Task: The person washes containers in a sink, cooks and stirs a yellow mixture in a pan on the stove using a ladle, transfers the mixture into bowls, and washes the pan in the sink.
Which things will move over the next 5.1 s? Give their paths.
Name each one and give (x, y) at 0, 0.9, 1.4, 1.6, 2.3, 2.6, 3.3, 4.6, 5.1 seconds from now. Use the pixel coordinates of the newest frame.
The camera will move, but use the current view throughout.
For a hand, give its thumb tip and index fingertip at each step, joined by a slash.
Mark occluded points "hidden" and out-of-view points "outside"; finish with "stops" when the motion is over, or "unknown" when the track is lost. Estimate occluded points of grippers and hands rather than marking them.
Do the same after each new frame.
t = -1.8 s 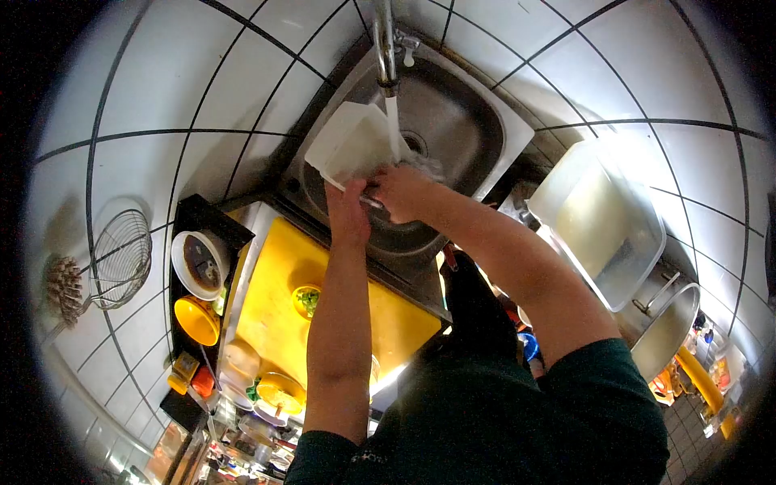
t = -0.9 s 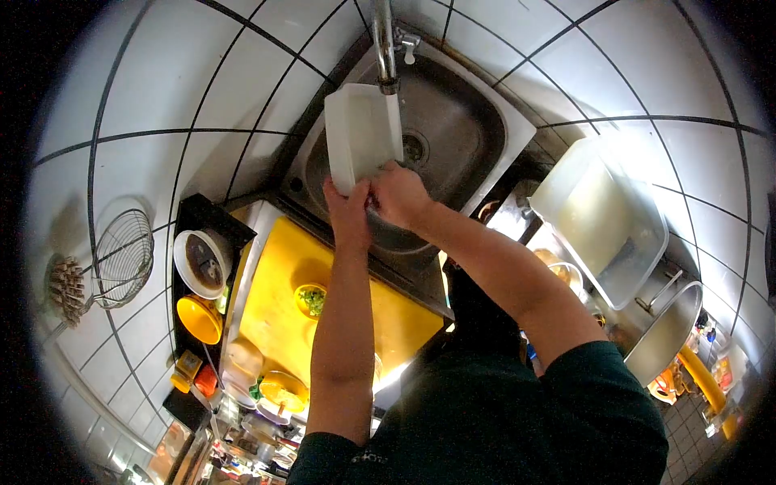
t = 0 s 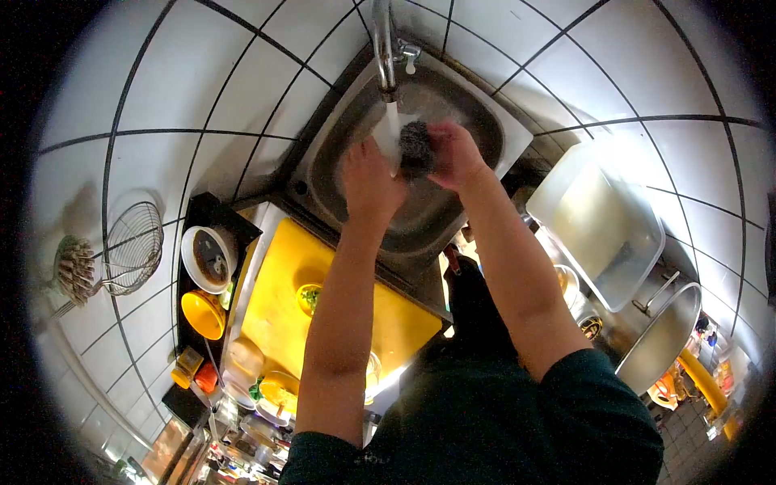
white rectangular plastic container: (383, 148) (379, 164) (380, 160) (378, 166) (367, 172) (393, 169) (387, 175) (391, 217) (380, 240)
steel wool scourer: (415, 148) (396, 148) (406, 151) (389, 164) (401, 167) (447, 127) (436, 136) stops
left hand: (401, 168)/(371, 139) (375, 207)/(351, 168) (382, 197)/(354, 157) (389, 182)/(363, 133) (370, 196)/(325, 173) (375, 189)/(372, 185) (374, 208)/(368, 202) (343, 346)/(334, 329) (335, 373)/(324, 358)
right hand: (424, 124)/(409, 133) (386, 121)/(379, 129) (404, 117)/(391, 122) (380, 136)/(377, 144) (398, 135)/(396, 146) (448, 110)/(465, 110) (433, 43)/(425, 43) (397, 184)/(410, 168) (408, 214)/(422, 183)

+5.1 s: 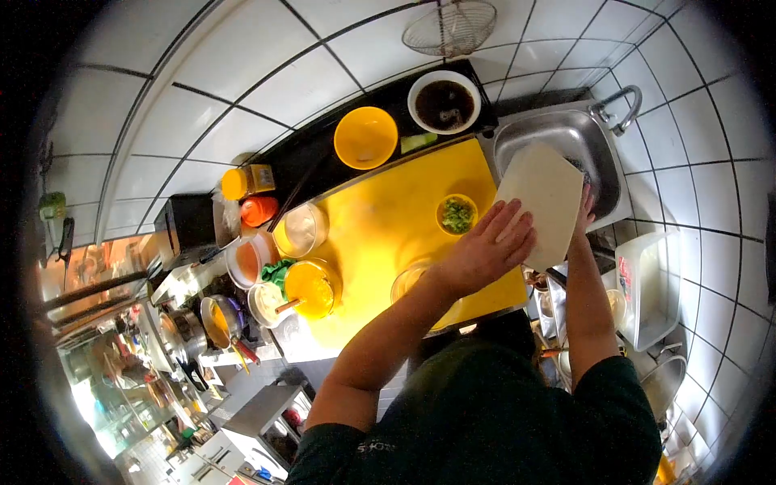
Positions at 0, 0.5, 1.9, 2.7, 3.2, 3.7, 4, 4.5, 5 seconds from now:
white rectangular plastic container: (538, 204) (386, 255) (367, 206) stops
steel wool scourer: (565, 176) (565, 176) (566, 175) (564, 145) stops
left hand: (510, 258)/(528, 235) (369, 311)/(349, 287) (381, 282)/(355, 268) (407, 276)/(386, 253) (392, 319)/(377, 296) (366, 336)/(354, 315) (343, 373)/(325, 359) (366, 420)/(350, 417) (245, 373)/(234, 360)
right hand: (557, 203)/(574, 191) (499, 217)/(509, 182) (575, 169)/(582, 159) (578, 151)/(581, 139) (532, 186)/(537, 164) (448, 291)/(449, 267) (438, 299)/(441, 276) (450, 338)/(452, 329) (342, 386)/(342, 375)

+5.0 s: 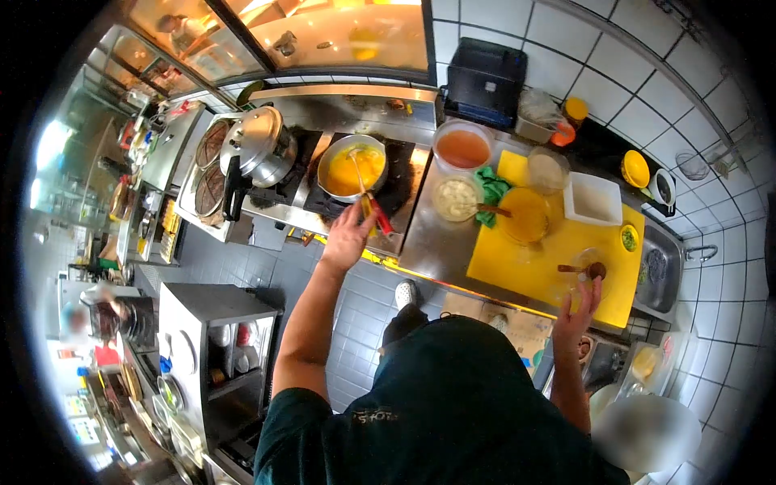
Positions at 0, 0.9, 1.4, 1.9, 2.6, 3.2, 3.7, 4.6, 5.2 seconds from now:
metal ladle with yellow handle: (360, 183) (336, 183) (330, 186) (318, 180) (318, 192) (332, 185) (336, 199) (345, 187) (332, 188)
saucepan with red handle: (353, 167) (350, 167) (349, 166) (348, 166) (342, 164) (343, 163) (343, 163) (339, 161) (331, 160)
left hand: (363, 233)/(371, 209) (334, 227)/(335, 212) (309, 228)/(312, 215) (306, 202)/(307, 193) (285, 198)/(293, 195) (303, 189)/(310, 188) (329, 234)/(328, 230) (335, 213)/(334, 210) (337, 217)/(333, 214)
right hand: (569, 296)/(582, 283) (376, 226)/(383, 214) (377, 226)/(383, 215) (377, 227)/(381, 216) (377, 231)/(381, 218) (379, 232)/(383, 217) (377, 227)/(382, 221) (376, 236)/(386, 224) (414, 229)/(422, 225)

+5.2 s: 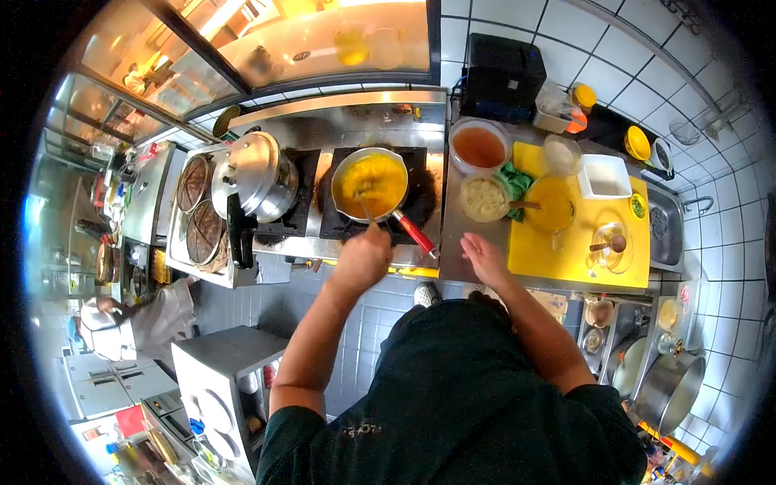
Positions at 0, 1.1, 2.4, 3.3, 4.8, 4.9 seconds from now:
metal ladle with yellow handle: (367, 213) (366, 218) (359, 230) (349, 241) (358, 200) (346, 212)
left hand: (390, 246)/(385, 245) (395, 250)/(389, 249) (374, 280)/(374, 272) (367, 298)/(366, 286) (359, 249)/(363, 238) (355, 255)/(354, 251)
right hand: (461, 241)/(463, 234) (472, 257)/(478, 253) (441, 260)/(448, 251) (417, 249)/(424, 239) (418, 241)/(420, 244) (418, 242)/(419, 244)

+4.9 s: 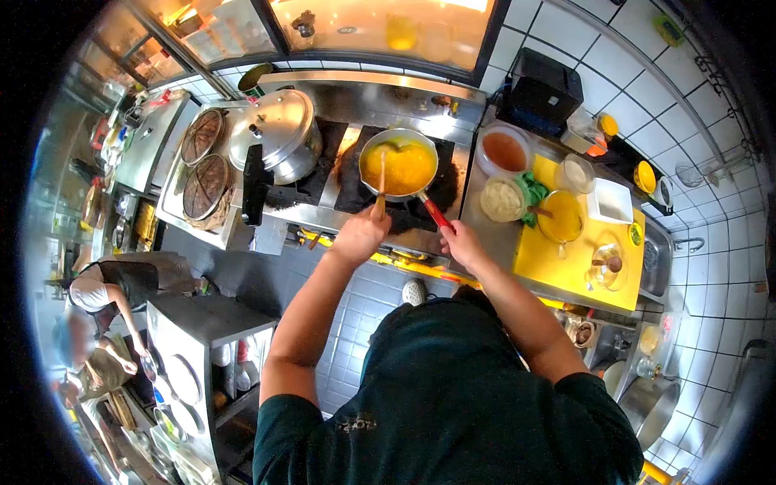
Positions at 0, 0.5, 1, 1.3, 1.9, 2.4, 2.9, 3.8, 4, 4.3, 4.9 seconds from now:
metal ladle with yellow handle: (382, 182) (400, 213) (393, 204) (559, 210) (674, 427) (651, 436) (657, 425) (682, 407) (683, 353) (596, 241) (417, 182)
left hand: (383, 227)/(382, 222) (395, 275)/(401, 261) (397, 258)/(393, 242) (533, 249)/(525, 242) (669, 424)/(672, 424) (649, 433)/(649, 435) (669, 411)/(666, 410) (689, 384)/(686, 385) (677, 336)/(677, 333) (570, 283)/(568, 264) (418, 225)/(418, 224)
right hand: (442, 226)/(441, 230) (444, 227)/(443, 232) (470, 254)/(474, 251) (551, 323)/(548, 327) (550, 431)/(547, 432) (534, 439)/(528, 438) (551, 441)/(545, 440) (569, 431)/(567, 430) (581, 407)/(578, 407) (578, 363)/(577, 362) (526, 330)/(528, 327)

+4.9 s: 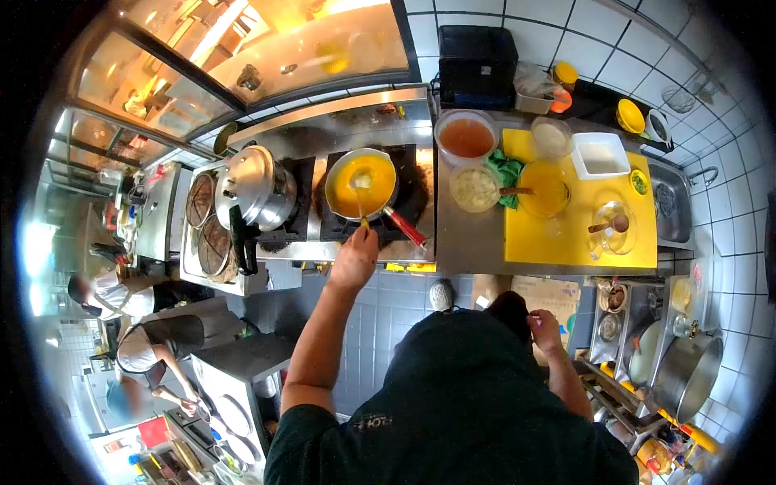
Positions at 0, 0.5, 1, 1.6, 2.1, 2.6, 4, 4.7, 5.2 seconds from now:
metal ladle with yellow handle: (361, 206) (382, 195) (396, 193) (376, 191) (375, 191) (380, 197) (360, 195) (354, 214) (336, 198)
left hand: (374, 246)/(373, 245) (388, 232)/(385, 233) (405, 220)/(404, 220) (397, 220)/(393, 219) (389, 217)/(385, 218) (387, 222)/(384, 224) (382, 225)/(379, 224) (372, 276)/(373, 259) (349, 241)/(349, 228)
right hand: (529, 318)/(533, 313) (555, 297)/(558, 293) (567, 300)/(570, 297) (563, 297)/(566, 294) (559, 298)/(563, 294) (558, 296)/(561, 293) (555, 300)/(558, 295) (544, 316)/(548, 312) (528, 335)/(534, 332)

